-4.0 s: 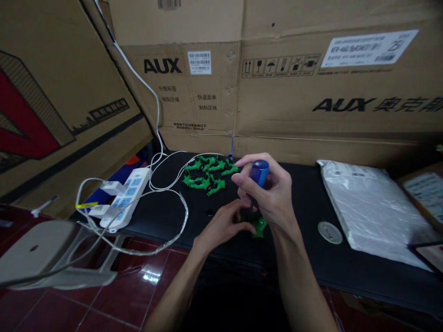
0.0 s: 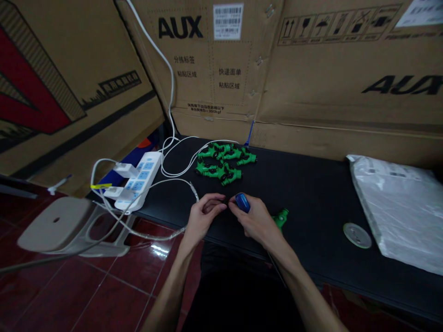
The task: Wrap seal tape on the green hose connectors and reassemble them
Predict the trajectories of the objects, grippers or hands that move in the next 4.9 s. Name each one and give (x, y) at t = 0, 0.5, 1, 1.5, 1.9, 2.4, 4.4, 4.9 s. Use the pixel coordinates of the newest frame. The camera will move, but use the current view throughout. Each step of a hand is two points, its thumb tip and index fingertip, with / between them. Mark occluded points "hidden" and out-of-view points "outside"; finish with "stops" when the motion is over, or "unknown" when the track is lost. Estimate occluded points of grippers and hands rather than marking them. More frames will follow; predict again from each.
blue-handled screwdriver: (249, 214) (248, 214) (250, 214) (250, 214) (249, 219) (246, 223) hidden (434, 256)
small black valve knob: (213, 205) (217, 205) (224, 202) (224, 202) (222, 205) (225, 208) hidden (229, 201)
left hand: (226, 205)/(224, 198) (226, 203)/(228, 198) (219, 198)/(224, 196) (226, 203)/(228, 199) (219, 200)/(225, 206) (221, 211)/(223, 200) (242, 207)/(249, 195) (276, 239)/(288, 220)

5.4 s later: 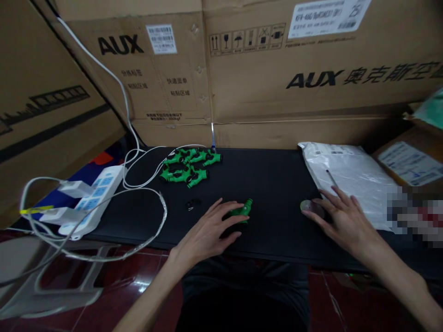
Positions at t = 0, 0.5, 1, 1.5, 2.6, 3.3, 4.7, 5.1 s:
green Y-shaped hose connector: (242, 212) (241, 213) (243, 207) (247, 205) (246, 205) stops
round metal can lid: (311, 209) (311, 209) (311, 209) (311, 209) (312, 205) (257, 215) (251, 214) (250, 216)
left hand: (237, 234)/(250, 219) (230, 228)/(242, 219) (236, 217)/(239, 204) (232, 215)/(231, 212) (236, 216)/(231, 201) (238, 220)/(235, 202) (236, 222)/(235, 207) (237, 222)/(233, 207)
right hand: (308, 211)/(311, 202) (249, 227)/(244, 208) (247, 225)/(239, 206) (248, 221)/(243, 203) (300, 203)/(314, 200) (246, 219)/(251, 227) (242, 217)/(247, 225) (240, 216)/(244, 225)

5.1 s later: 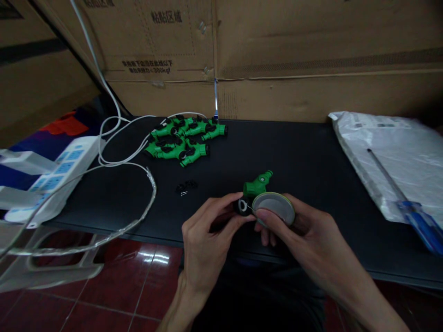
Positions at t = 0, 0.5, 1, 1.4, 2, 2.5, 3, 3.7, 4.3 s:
green Y-shaped hose connector: (257, 188) (257, 185) (257, 187) (261, 186) (261, 183) (261, 183) (262, 191) (251, 179) (247, 193)
round metal can lid: (273, 209) (283, 207) (287, 217) (315, 230) (341, 232) (349, 225) (362, 225) (357, 211) (303, 197)
black threaded collar: (243, 206) (245, 203) (254, 207) (275, 217) (296, 217) (312, 212) (320, 212) hidden hidden
thin white washer ring: (242, 205) (245, 203) (255, 207) (275, 218) (287, 215) (300, 207) (299, 206) (299, 206) hidden
white seal ring: hidden hidden hidden hidden hidden hidden hidden (241, 177) (256, 188)
left hand: (247, 215)/(244, 195) (248, 214)/(244, 190) (253, 219)/(255, 210) (277, 228)/(279, 222) (291, 226)/(289, 221) (300, 208)/(300, 208) (264, 196)/(259, 172) (249, 188)/(245, 168) (254, 201)/(255, 180)
right hand: (255, 209)/(259, 221) (265, 204)/(257, 202) (271, 210)/(260, 205) (290, 223)/(271, 215) (316, 223)/(298, 215) (330, 219)/(311, 205) (341, 219)/(328, 205) (332, 208)/(317, 215) (280, 199)/(284, 217)

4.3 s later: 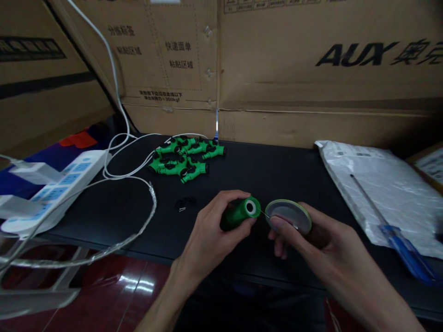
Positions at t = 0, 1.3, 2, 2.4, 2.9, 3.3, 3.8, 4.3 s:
green Y-shaped hose connector: (242, 211) (245, 217) (247, 218) stops
white seal ring: (251, 207) (256, 215) (256, 218) (258, 217) (256, 219) stops
left hand: (249, 219)/(250, 199) (253, 223)/(256, 207) (251, 221)/(257, 208) (253, 223)/(257, 209) (252, 224)/(256, 212) (253, 225)/(258, 214) (256, 229)/(257, 213) (257, 229)/(253, 212)
right hand: (271, 219)/(275, 236) (271, 220)/(282, 234) (272, 220)/(285, 235) (275, 221)/(287, 237) (274, 219)/(281, 231) (272, 218)/(279, 231) (269, 217)/(277, 233) (269, 221)/(273, 230)

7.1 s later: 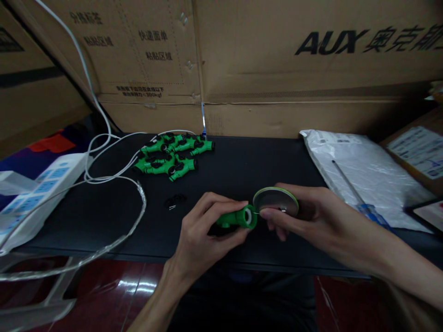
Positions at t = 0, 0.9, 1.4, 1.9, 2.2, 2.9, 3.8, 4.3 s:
green Y-shaped hose connector: (237, 219) (237, 215) (242, 201) (264, 187) (270, 186) (269, 193) (313, 198) (299, 193)
round metal can lid: (276, 204) (277, 202) (292, 192) (305, 192) (308, 193) (304, 202) (359, 214) (344, 206)
white seal ring: (248, 217) (246, 214) (239, 198) (251, 184) hidden hidden (270, 210) (271, 209)
left hand: (245, 222)/(247, 207) (250, 223)/(247, 204) (243, 208)/(242, 187) (259, 197)/(254, 185) (265, 193)/(267, 185) (266, 202)/(262, 197) (278, 217)/(280, 210) (275, 212)/(281, 211)
right hand: (260, 212)/(273, 228) (262, 212)/(266, 220) (278, 192)/(265, 188) (289, 188)/(279, 184) (288, 193)/(279, 181) (287, 203)/(279, 190) (337, 207)/(331, 202) (324, 200)/(322, 198)

